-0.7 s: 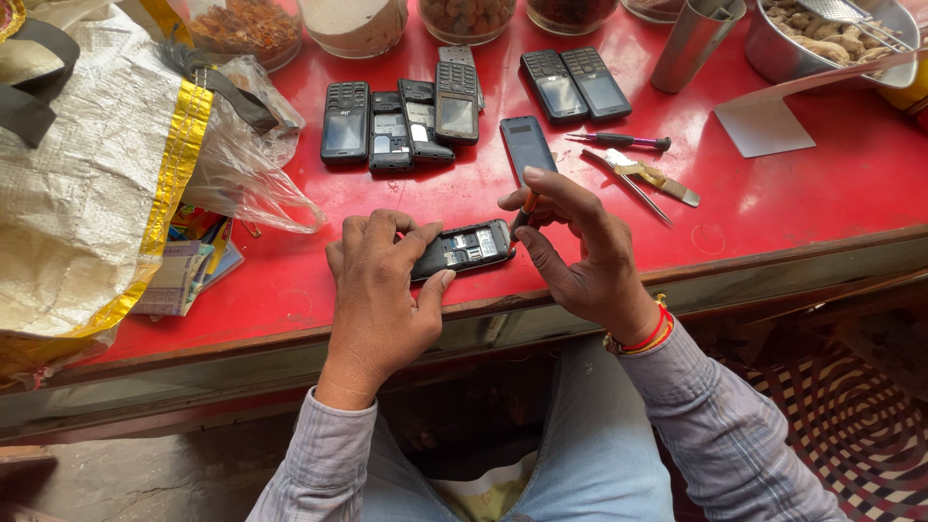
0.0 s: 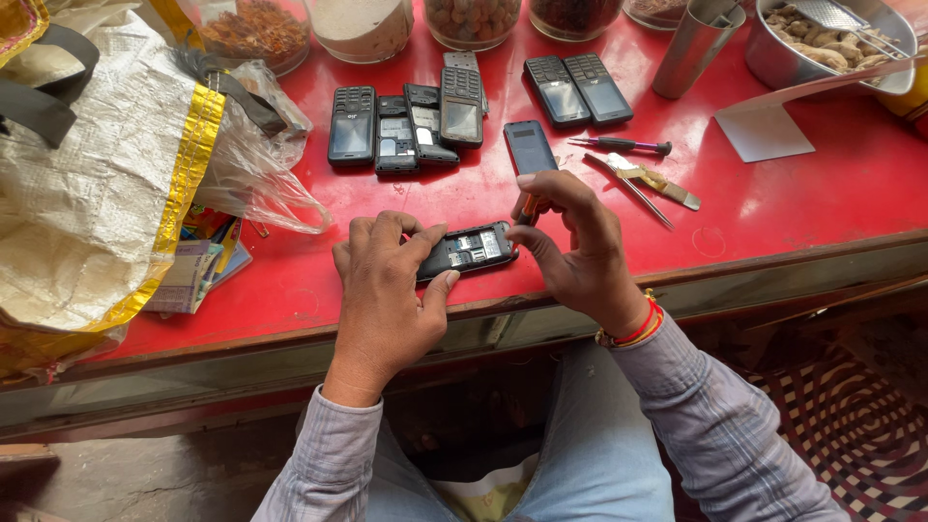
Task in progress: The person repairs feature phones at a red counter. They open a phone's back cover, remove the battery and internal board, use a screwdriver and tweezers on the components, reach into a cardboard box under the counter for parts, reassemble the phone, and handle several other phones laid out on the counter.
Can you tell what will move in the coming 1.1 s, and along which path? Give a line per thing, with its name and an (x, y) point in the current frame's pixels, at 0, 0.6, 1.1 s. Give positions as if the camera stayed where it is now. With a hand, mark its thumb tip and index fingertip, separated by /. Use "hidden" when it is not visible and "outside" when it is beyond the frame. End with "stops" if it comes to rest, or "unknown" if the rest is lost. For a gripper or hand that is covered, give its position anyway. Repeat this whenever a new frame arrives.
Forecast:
orange and black screwdriver: (525, 210) (572, 186) (592, 191)
left hand: (452, 282)/(442, 233) (451, 283)/(446, 232) (450, 262)/(414, 204)
right hand: (512, 229)/(520, 190) (555, 198)/(609, 137) (592, 196)/(602, 176)

